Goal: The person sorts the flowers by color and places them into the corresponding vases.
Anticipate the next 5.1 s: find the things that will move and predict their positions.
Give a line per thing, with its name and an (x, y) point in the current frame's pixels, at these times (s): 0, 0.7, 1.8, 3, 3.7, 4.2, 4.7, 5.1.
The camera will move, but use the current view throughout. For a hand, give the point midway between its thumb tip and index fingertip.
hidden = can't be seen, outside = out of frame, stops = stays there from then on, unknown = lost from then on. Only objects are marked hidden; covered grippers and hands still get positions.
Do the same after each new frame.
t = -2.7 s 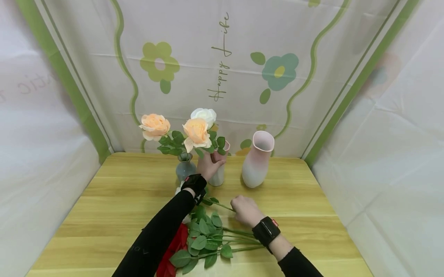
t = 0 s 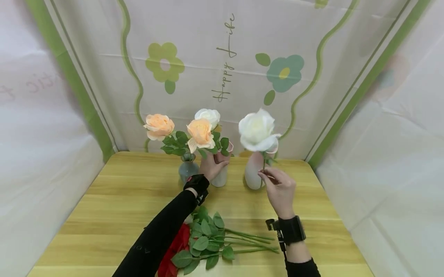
white rose: (262, 150) (316, 142) (316, 142) (240, 126) (229, 140) (233, 140) stops
right hand: (261, 173) (271, 162) (264, 147) (228, 145) (230, 150) (231, 176) (227, 217) (229, 230)

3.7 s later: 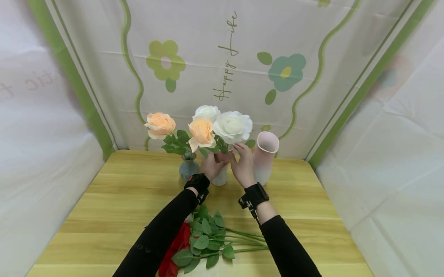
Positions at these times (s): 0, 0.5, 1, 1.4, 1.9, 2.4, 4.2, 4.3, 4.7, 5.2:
white rose: hidden (210, 222) (210, 222) (210, 222) (211, 222) (214, 219) (241, 187) (248, 185) (256, 178) (270, 172)
right hand: (231, 149) (232, 176) (228, 216) (229, 230) (233, 230) (232, 226) (256, 192) (258, 190) (259, 186) unknown

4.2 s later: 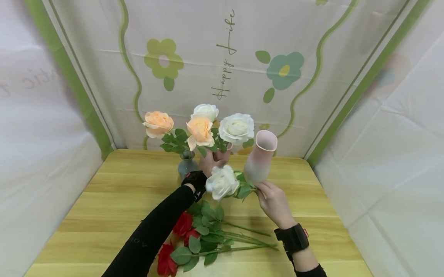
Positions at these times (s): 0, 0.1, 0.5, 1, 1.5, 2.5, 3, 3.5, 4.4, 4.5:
white rose: (239, 185) (246, 184) (255, 177) (269, 170) (283, 164) (298, 155) (275, 151) (253, 149) (242, 138) (242, 138)

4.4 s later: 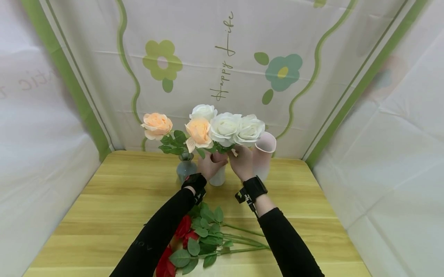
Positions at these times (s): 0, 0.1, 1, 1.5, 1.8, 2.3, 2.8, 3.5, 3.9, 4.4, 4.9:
white rose: (212, 219) (212, 219) (212, 219) (212, 219) (212, 219) (213, 215) (218, 213) (227, 211) (234, 209) (245, 184) (274, 166)
right hand: (226, 148) (226, 148) (240, 193) (225, 222) (226, 227) (232, 221) (238, 217) (256, 216) (262, 214) (266, 195) (262, 189)

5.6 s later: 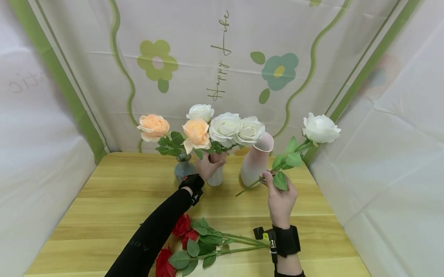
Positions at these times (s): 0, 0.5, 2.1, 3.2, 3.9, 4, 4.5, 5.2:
white rose: (295, 152) (304, 152) hidden (244, 132) (245, 128) stops
left hand: (218, 154) (218, 153) (218, 153) (219, 152) (220, 157) (220, 158) (220, 157) (222, 172)
right hand: (268, 175) (271, 160) unknown

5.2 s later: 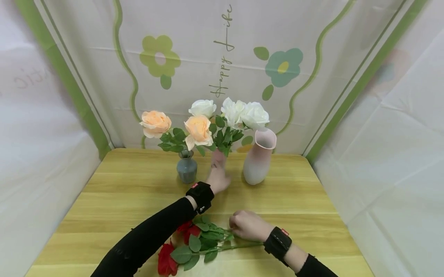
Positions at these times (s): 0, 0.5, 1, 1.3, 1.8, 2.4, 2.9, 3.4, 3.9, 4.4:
red rose: (207, 228) (207, 228) (212, 227) (213, 228) (215, 228) (219, 229) (224, 229) (231, 222) (235, 214) (250, 208)
left hand: (224, 169) (247, 169) (260, 155) stops
right hand: (232, 233) (238, 235) (240, 236) (240, 236) (243, 235) (247, 228) (250, 227) (256, 217) (263, 204) (271, 193)

